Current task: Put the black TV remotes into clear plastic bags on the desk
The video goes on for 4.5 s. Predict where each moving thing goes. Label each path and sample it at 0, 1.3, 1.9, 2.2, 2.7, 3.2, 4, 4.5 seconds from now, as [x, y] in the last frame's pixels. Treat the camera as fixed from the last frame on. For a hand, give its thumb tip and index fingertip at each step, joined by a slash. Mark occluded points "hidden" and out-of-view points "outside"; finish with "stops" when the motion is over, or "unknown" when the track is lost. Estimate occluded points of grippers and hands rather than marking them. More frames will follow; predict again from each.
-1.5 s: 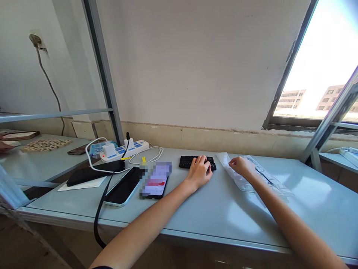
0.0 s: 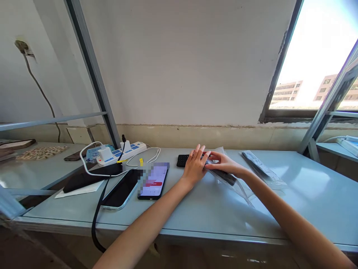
black TV remote: [222, 174] [223, 193] [226, 192] [227, 192] [223, 187] [225, 188] [214, 172] [193, 154]
clear plastic bag: [230, 181] [235, 203] [238, 202] [239, 202] [236, 196] [237, 197] [225, 176] [203, 151]
left hand: [204, 164]/[209, 152] [209, 181]/[213, 181] [211, 182]/[213, 181] [212, 183]/[213, 181] [210, 183]/[213, 180] [210, 182]/[212, 181] [202, 168]/[206, 168] [191, 159]/[188, 154]
right hand: [204, 164]/[202, 155] [231, 161]/[225, 161] [221, 165]/[218, 160] [225, 165]/[219, 162] [229, 163]/[224, 162] [227, 162]/[225, 160] [223, 157]/[221, 158] [226, 147]/[220, 150]

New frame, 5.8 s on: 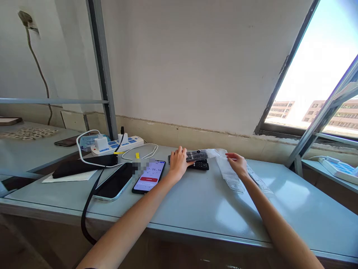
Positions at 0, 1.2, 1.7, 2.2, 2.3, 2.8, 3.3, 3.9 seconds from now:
black TV remote: [190, 157] [191, 156] [195, 158] [196, 158] [196, 157] [194, 157] [196, 160] [202, 163]
clear plastic bag: [202, 155] [202, 155] [203, 158] [204, 157] [204, 157] [203, 157] [203, 160] [208, 160]
left hand: [192, 161]/[186, 155] [192, 161]/[186, 154] [193, 163]/[192, 154] [194, 163]/[194, 154] [194, 163]/[193, 155] [191, 161]/[192, 152] [197, 166]/[195, 157] [191, 168]/[192, 162]
right hand: [229, 160]/[222, 156] [218, 151]/[215, 153] [211, 160]/[210, 162] [212, 157]/[211, 162] [212, 157]/[211, 162] [210, 158]/[210, 163] [210, 159]/[210, 164] [218, 159]/[220, 164]

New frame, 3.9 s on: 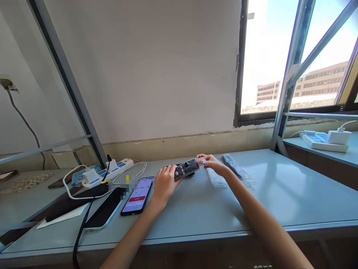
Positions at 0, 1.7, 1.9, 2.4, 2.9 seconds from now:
black TV remote: [181, 170] [171, 188] stops
clear plastic bag: [189, 166] [205, 189] [205, 201] [219, 158] [215, 173]
left hand: [177, 177]/[177, 171] [182, 207]/[186, 203] [180, 206]/[187, 205] [181, 197]/[182, 186] [183, 198]/[183, 195]
right hand: [195, 163]/[200, 167] [193, 163]/[191, 166] [194, 187]/[195, 187] [217, 158]/[218, 157] [215, 168]/[213, 170]

